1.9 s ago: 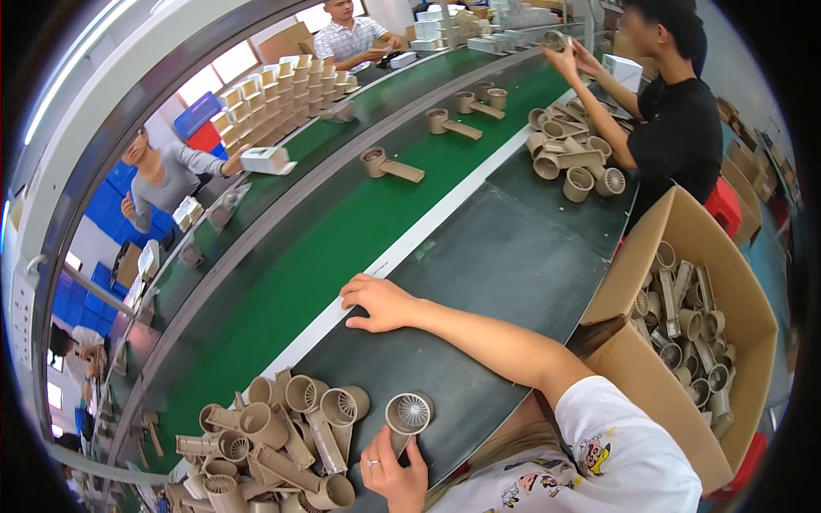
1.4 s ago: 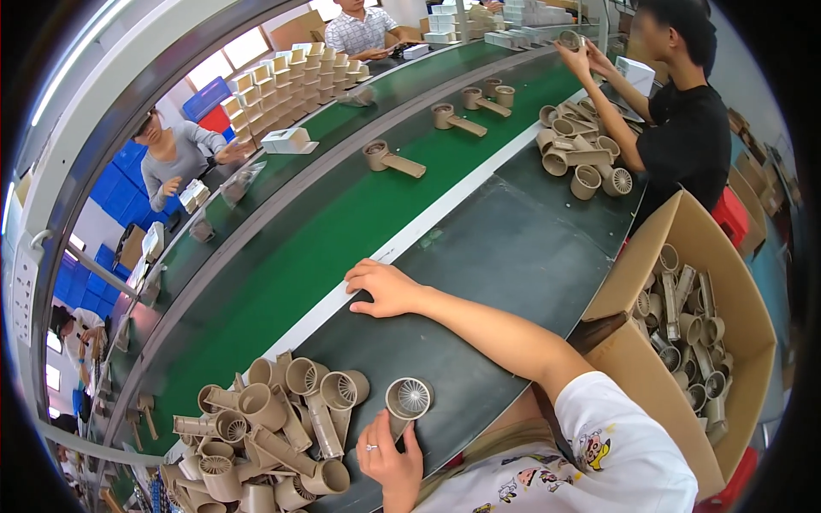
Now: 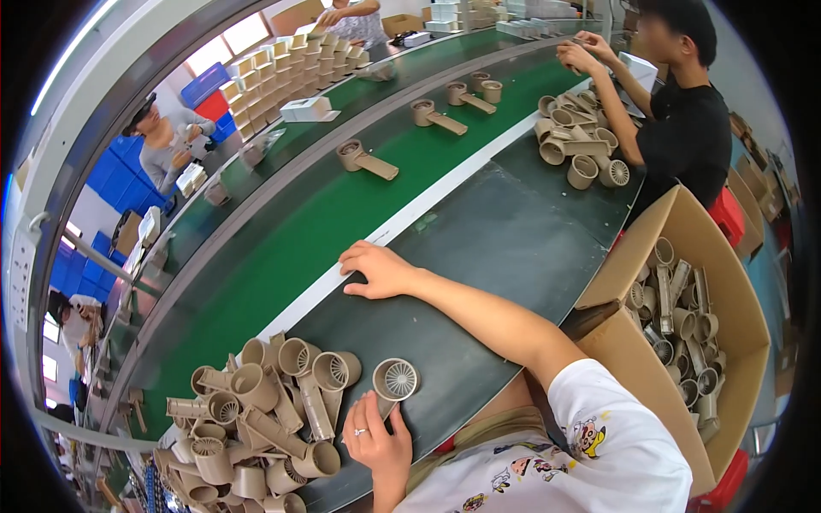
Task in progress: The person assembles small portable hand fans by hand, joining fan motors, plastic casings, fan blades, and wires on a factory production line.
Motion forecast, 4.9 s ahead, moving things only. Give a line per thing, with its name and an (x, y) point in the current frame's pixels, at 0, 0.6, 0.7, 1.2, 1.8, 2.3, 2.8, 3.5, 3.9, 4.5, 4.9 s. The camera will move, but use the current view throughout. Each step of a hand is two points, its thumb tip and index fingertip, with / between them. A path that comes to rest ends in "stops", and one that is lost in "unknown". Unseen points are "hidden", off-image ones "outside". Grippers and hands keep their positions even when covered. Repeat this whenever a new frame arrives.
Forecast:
beige fan casing with handle: (390, 390) (388, 390) (390, 388) (392, 390) (391, 391) (386, 394) (386, 394) (386, 394) (386, 394) (390, 415) (364, 441)
round fan motor housing with wires: (491, 91) (491, 91) (491, 91) (491, 91) (491, 91) (491, 91) (453, 97) (469, 306) (466, 298) (460, 380) (434, 423)
left hand: (391, 405)/(368, 395) (393, 402)/(370, 391) (395, 401)/(372, 390) (401, 406)/(376, 388) (397, 406)/(369, 396) (415, 414)/(379, 408) (430, 426)/(405, 418) (413, 448)/(397, 438) (406, 417)/(373, 404) (389, 439)/(371, 419) (414, 446)/(390, 434)
right hand: (347, 293)/(344, 276) (347, 290)/(345, 273) (350, 289)/(346, 271) (360, 282)/(352, 266) (353, 288)/(347, 272) (443, 114)/(450, 97) (456, 111)/(462, 99) (495, 319)/(442, 320) (451, 329)/(462, 280) (472, 391)/(431, 359) (448, 435)/(395, 419)

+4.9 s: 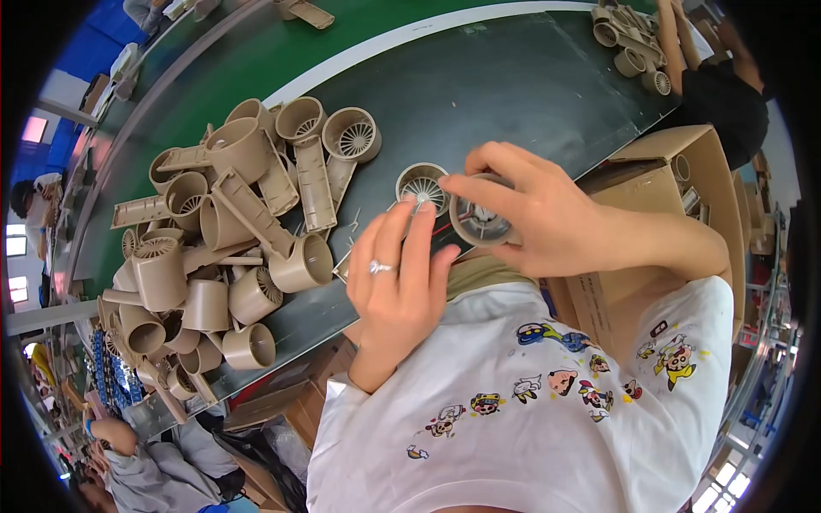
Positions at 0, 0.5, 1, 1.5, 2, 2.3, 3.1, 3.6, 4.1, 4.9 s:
beige fan casing with handle: (413, 190) (413, 190) (413, 190) (413, 190) (402, 212) (405, 214) (407, 221) (403, 218) (404, 220) (421, 231)
round fan motor housing with wires: (484, 210) (492, 243) (497, 223) (479, 187) (436, 190) (424, 197) (423, 198) (424, 194) (429, 196) (448, 212)
left hand: (451, 241)/(429, 214) (427, 278)/(442, 275) (423, 270)/(444, 288) (432, 236)/(405, 230) (412, 233)/(394, 215) (421, 229)/(412, 219) (410, 227)/(403, 226) (408, 221)/(400, 222) (403, 226)/(393, 225) (409, 258)/(401, 256)
right hand: (491, 235)/(445, 187) (487, 272)/(465, 230) (506, 277)/(486, 246) (500, 203)/(469, 193) (467, 200)/(440, 191) (461, 211)/(431, 203) (444, 219)/(442, 198) (448, 215)/(445, 191) (462, 221)/(451, 196) (467, 256)/(469, 217)

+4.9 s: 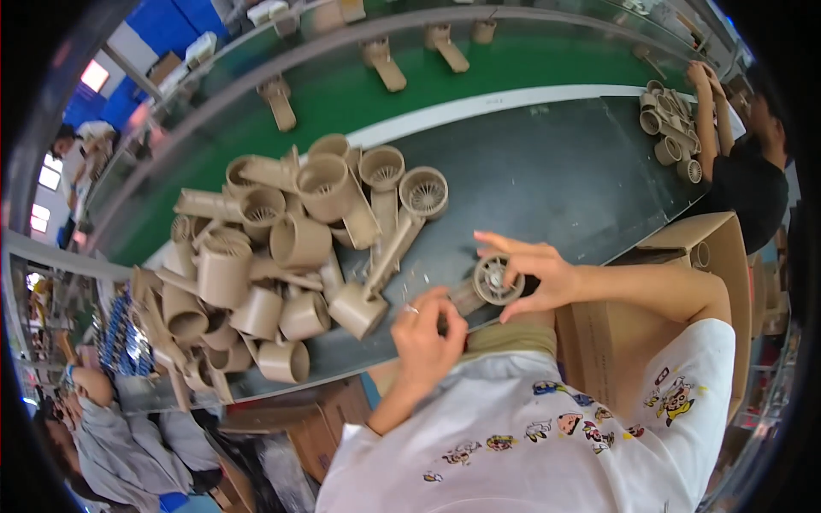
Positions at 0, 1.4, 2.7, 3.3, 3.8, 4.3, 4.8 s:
beige fan casing with handle: (475, 291) (471, 66) stops
round fan motor housing with wires: (498, 278) (476, 42) hidden hidden hidden hidden hidden
beige fan casing with handle: (372, 289) (372, 289) (366, 341) (473, 268) stops
round fan motor housing with wires: (484, 29) (469, 20) (550, 177) (559, 220) (563, 255) (582, 246) (575, 248)
left hand: (453, 312)/(446, 309) (494, 95)/(473, 76) (315, 337)/(289, 332) (427, 290)/(421, 286) (510, 285)/(506, 274) (503, 309)/(519, 309) (505, 313)/(519, 321)
right hand: (504, 319)/(513, 285) (456, 33)/(460, 27) (544, 193)/(524, 152) (549, 243)/(537, 194) (540, 276)/(537, 230) (549, 304)/(548, 269) (553, 309)/(554, 275)

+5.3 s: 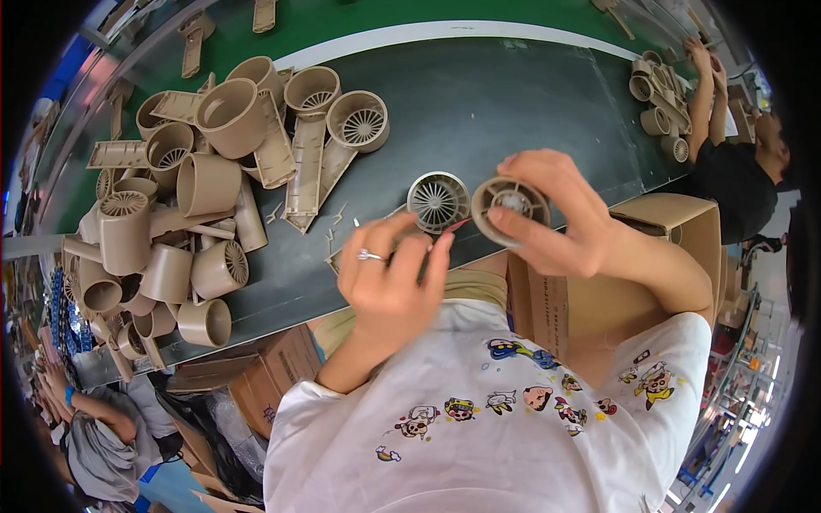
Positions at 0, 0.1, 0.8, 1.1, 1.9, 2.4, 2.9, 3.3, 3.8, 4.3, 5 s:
beige fan casing with handle: (421, 214) (421, 214) (435, 233) (431, 226) (442, 222) (444, 226) (449, 134) (506, 107) (416, 7) outside outside
round fan motor housing with wires: (509, 210) (493, 210) (468, 241) (512, 222) (518, 201) (484, 212) (473, 105) (545, 75) outside outside outside
left hand: (440, 241)/(419, 241) (425, 243)/(398, 215) (435, 237)/(432, 221) (429, 237)/(423, 228) (424, 226)/(417, 224) (384, 242)/(380, 243) (396, 184)/(388, 188) (449, 156)/(435, 155) (464, 162)/(451, 148) (472, 177)/(476, 163) (383, 171)/(382, 148)
right hand: (511, 223)/(509, 200) (513, 217)/(511, 194) (479, 234)/(465, 218) (490, 231)/(477, 218) (478, 229)/(470, 205) (485, 235)/(465, 229) (473, 167)/(495, 103) (467, 136)/(439, 152) (417, 9)/(410, 28) outside (562, 210)/(553, 191)

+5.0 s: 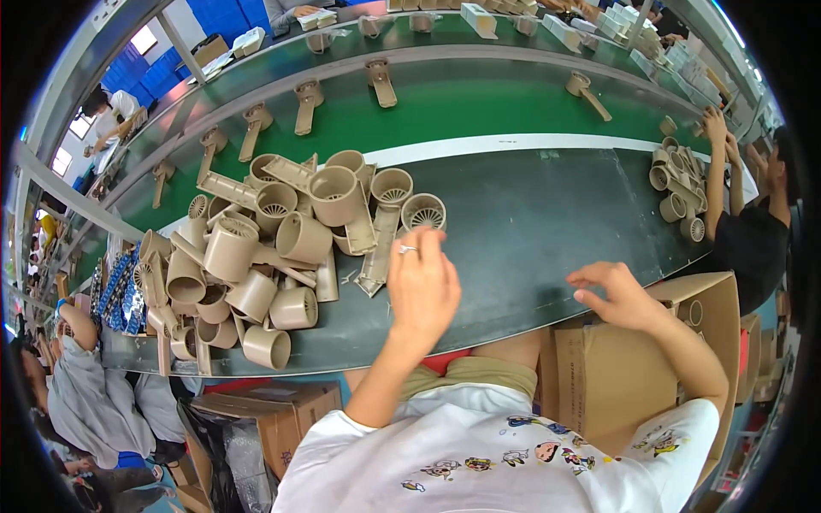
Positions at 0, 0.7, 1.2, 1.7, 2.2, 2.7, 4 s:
beige fan casing with handle: (381, 82) (381, 82) (381, 82) (381, 82) (331, 89) (323, 90) (288, 104)
round fan motor housing with wires: (377, 69) (377, 69) (377, 69) (377, 69) (332, 76) (330, 80) (292, 98)
beige fan casing with handle: (422, 217) (412, 227) (453, 228) (450, 234) (435, 248) stops
left hand: (439, 259)/(440, 241) (413, 252)/(409, 233) (457, 250)/(450, 235) (461, 259)/(450, 248) (341, 93)/(318, 90) (284, 113)/(290, 100) (281, 121)/(279, 118)
right hand: (578, 295)/(572, 281) (586, 315)/(585, 300) (589, 313)/(585, 296) (590, 317)/(591, 304) (589, 321)/(593, 306) (587, 328)/(589, 316) (583, 327)/(590, 313)

